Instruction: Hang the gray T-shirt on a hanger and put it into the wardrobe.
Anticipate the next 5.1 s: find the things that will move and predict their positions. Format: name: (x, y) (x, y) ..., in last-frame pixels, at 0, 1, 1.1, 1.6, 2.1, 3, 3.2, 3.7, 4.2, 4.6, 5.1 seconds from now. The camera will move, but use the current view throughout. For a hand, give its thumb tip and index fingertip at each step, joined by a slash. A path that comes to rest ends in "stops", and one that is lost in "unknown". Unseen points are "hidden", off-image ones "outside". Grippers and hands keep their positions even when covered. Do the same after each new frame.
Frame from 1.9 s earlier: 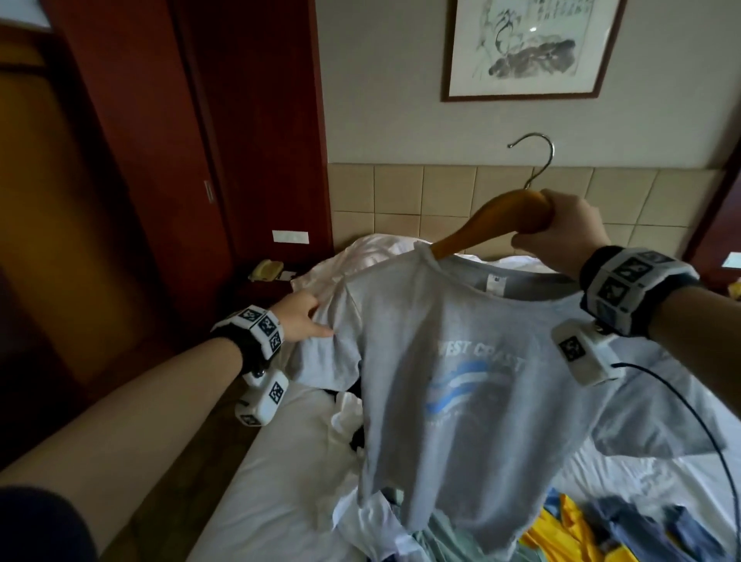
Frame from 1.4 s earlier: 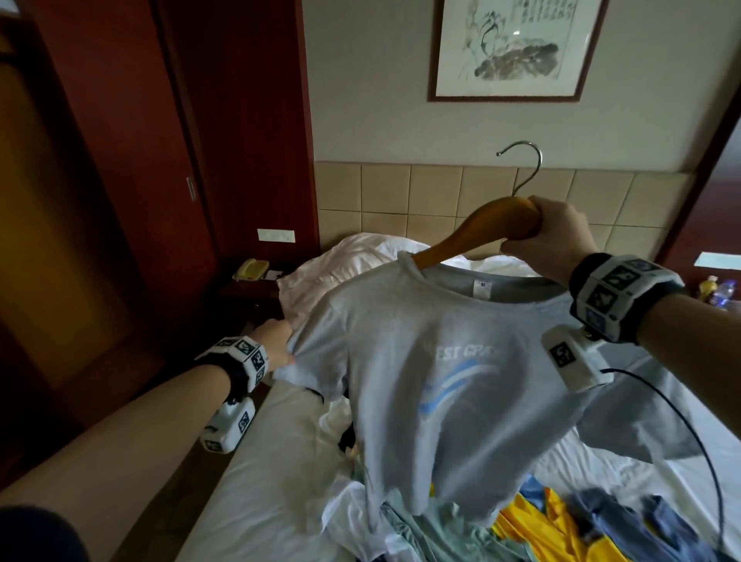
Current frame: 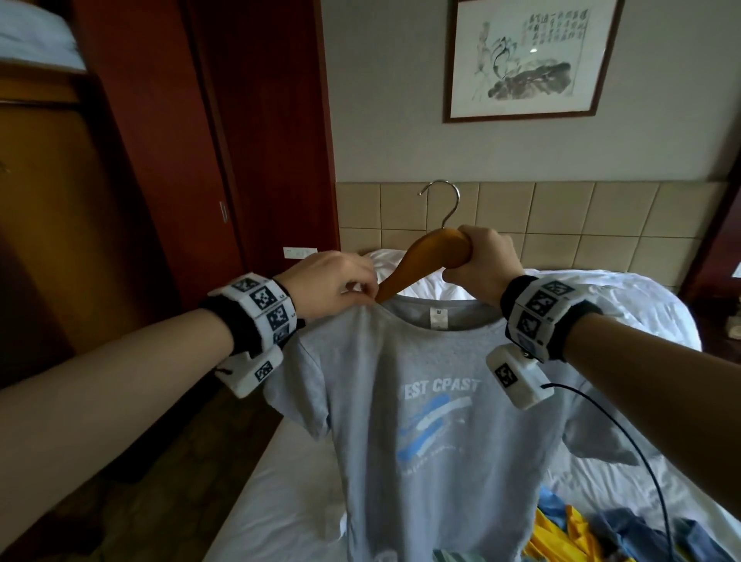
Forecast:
gray T-shirt: (438, 423) (405, 420) (398, 420) (387, 406) (246, 443) hidden hidden hidden hidden hidden hidden
wooden hanger: (440, 247) (417, 243) (409, 243) (372, 233) (90, 303) hidden hidden hidden hidden hidden hidden
left hand: (372, 299)/(372, 301) (399, 274)/(390, 276) (394, 265)/(376, 278) (360, 252)/(345, 263) (109, 339)/(49, 314) unknown
right hand: (446, 275)/(450, 257) (419, 271)/(424, 251) (414, 275)/(422, 253) (445, 317)/(455, 308) (218, 365)/(241, 370) unknown

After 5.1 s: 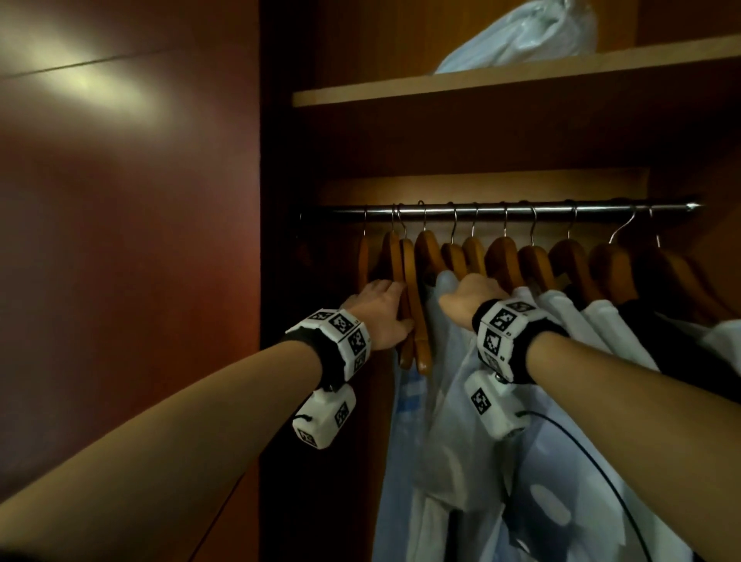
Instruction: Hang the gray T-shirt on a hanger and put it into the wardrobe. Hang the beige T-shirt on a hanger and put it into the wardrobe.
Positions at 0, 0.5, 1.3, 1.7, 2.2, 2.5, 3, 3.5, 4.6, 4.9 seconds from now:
gray T-shirt: (440, 429) (425, 460) (425, 460) (425, 460) (425, 460) (425, 460) (425, 460) hidden hidden hidden
wooden hanger with clips: (409, 264) (409, 264) (409, 262) (427, 248) (503, 339) (710, 499) hidden hidden hidden hidden
left hand: (414, 319)/(404, 279) (417, 327)/(412, 303) (402, 320)/(403, 312) (404, 323)/(401, 308) (492, 375)/(471, 316) (709, 541)/(669, 460) unknown
right hand: (447, 292)/(454, 302) (418, 327)/(424, 286) (408, 334)/(418, 333) (428, 323)/(437, 325) (609, 551)/(633, 544) outside unknown

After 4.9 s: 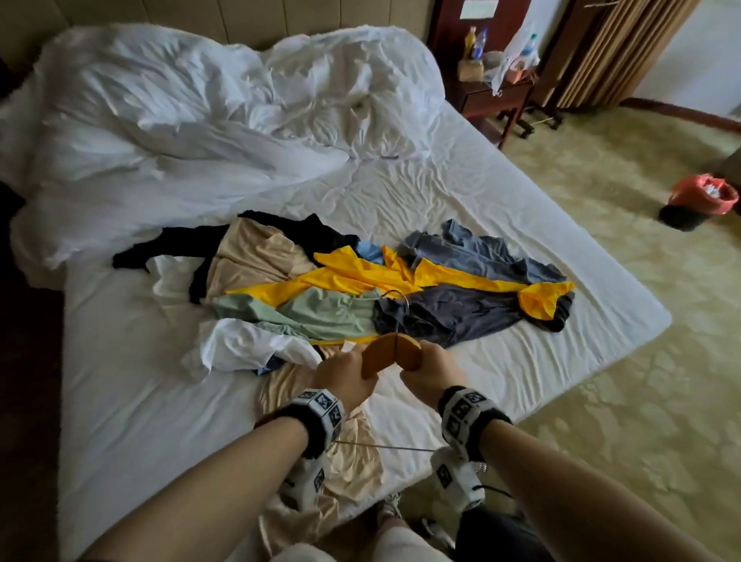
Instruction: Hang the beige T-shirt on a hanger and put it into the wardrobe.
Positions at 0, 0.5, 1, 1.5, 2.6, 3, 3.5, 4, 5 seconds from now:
wooden hanger with clips: (394, 350) (372, 367) (368, 354) (347, 376) (339, 371) (335, 342) (336, 344) (337, 363) (328, 218)
beige T-shirt: (330, 446) (330, 446) (325, 430) (326, 441) (318, 424) (320, 403) (310, 403) (316, 416) (264, 307)
left hand: (371, 371)/(369, 356) (338, 383)/(346, 372) (324, 402)/(311, 380) (318, 397)/(311, 395) (299, 385)/(292, 383) (307, 347)/(302, 361) (290, 369)/(280, 364) (321, 377)/(313, 372) (167, 251)/(153, 258)
right hand: (410, 371)/(408, 364) (365, 379)/(377, 380) (356, 357)/(365, 360) (345, 390)/(350, 377) (336, 383)/(335, 373) (320, 358)/(323, 342) (325, 356)/(326, 349) (331, 380)/(329, 366) (321, 230)/(319, 215)

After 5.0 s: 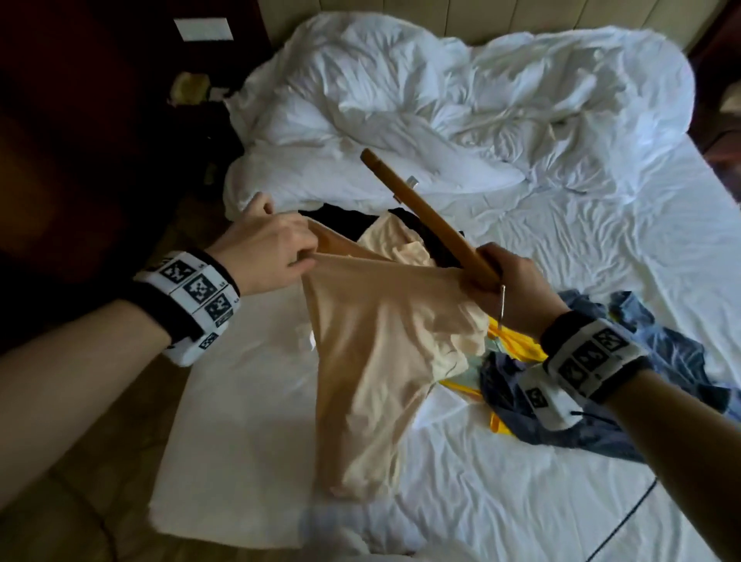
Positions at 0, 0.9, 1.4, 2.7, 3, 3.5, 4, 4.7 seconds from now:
wooden hanger with clips: (480, 272) (488, 326) (547, 259) (471, 354) (467, 350) (467, 352) (457, 346) (450, 262)
beige T-shirt: (376, 342) (408, 368) (401, 369) (403, 377) (402, 372) (399, 371) (394, 366) (419, 359)
left hand: (313, 258)/(300, 259) (350, 315)/(355, 322) (369, 330)/(361, 325) (314, 300)/(306, 301) (290, 285)/(297, 286) (265, 278)/(291, 268) (282, 271)/(301, 273) (351, 274)/(371, 260)
right hand: (467, 284)/(471, 265) (474, 343)/(468, 333) (504, 277)/(505, 272) (453, 364)/(440, 339) (453, 362)/(437, 344) (453, 365)/(439, 354) (453, 363)/(444, 359) (432, 279)/(437, 281)

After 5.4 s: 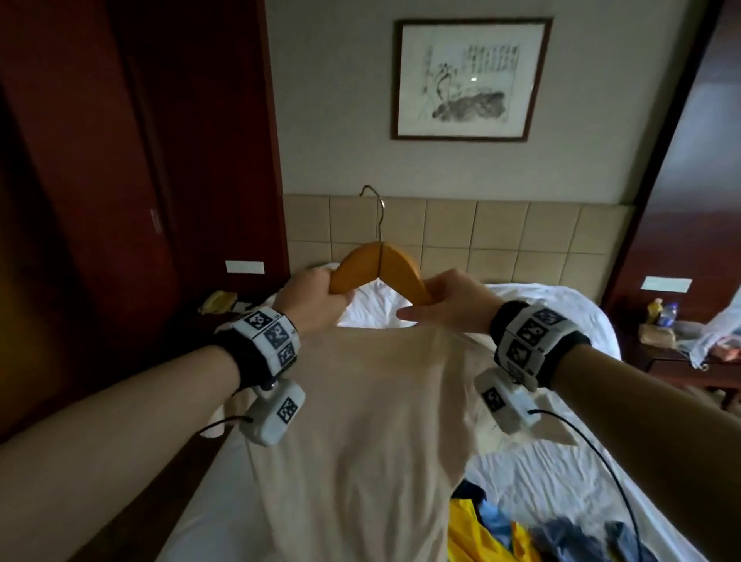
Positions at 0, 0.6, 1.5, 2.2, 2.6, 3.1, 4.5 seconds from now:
wooden hanger with clips: (380, 262) (370, 248) (315, 223) (339, 238) (384, 261) (407, 253) (415, 256)
beige T-shirt: (365, 435) (353, 403) (338, 387) (350, 404) (376, 428) (390, 418) (377, 428)
left hand: (348, 291)/(340, 300) (340, 273)/(330, 286) (303, 256)/(290, 268) (320, 268)/(308, 278) (361, 298)/(356, 289) (269, 375)/(276, 352) (228, 348)/(244, 330)
right hand: (398, 314)/(419, 316) (403, 304)/(435, 308) (476, 366)/(491, 378) (431, 339)/(448, 287) (389, 285)/(391, 273) (409, 281)/(413, 274) (415, 288)/(423, 281)

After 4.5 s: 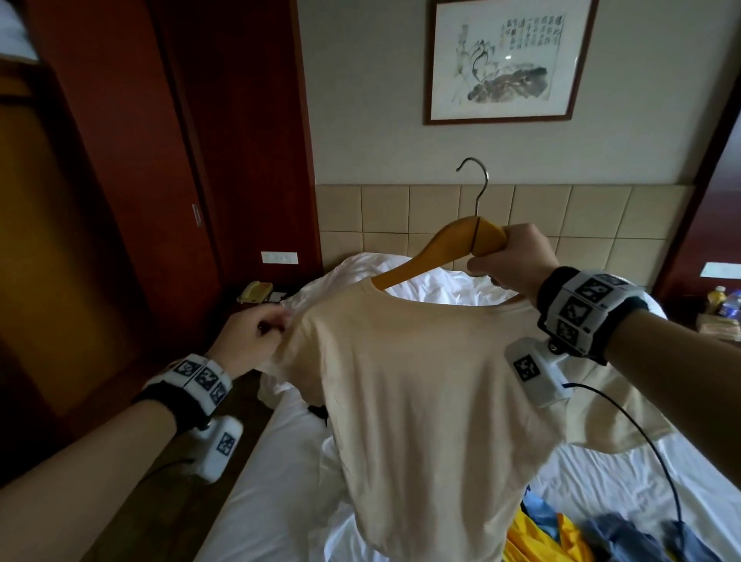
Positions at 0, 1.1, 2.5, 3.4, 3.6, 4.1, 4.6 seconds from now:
wooden hanger with clips: (472, 236) (329, 249) hidden hidden hidden hidden hidden
beige T-shirt: (434, 411) (371, 417) hidden hidden hidden hidden hidden
left hand: (283, 330)/(297, 313) (300, 281)/(288, 284) unknown
right hand: (472, 270)/(482, 262) (416, 336)/(432, 332) unknown

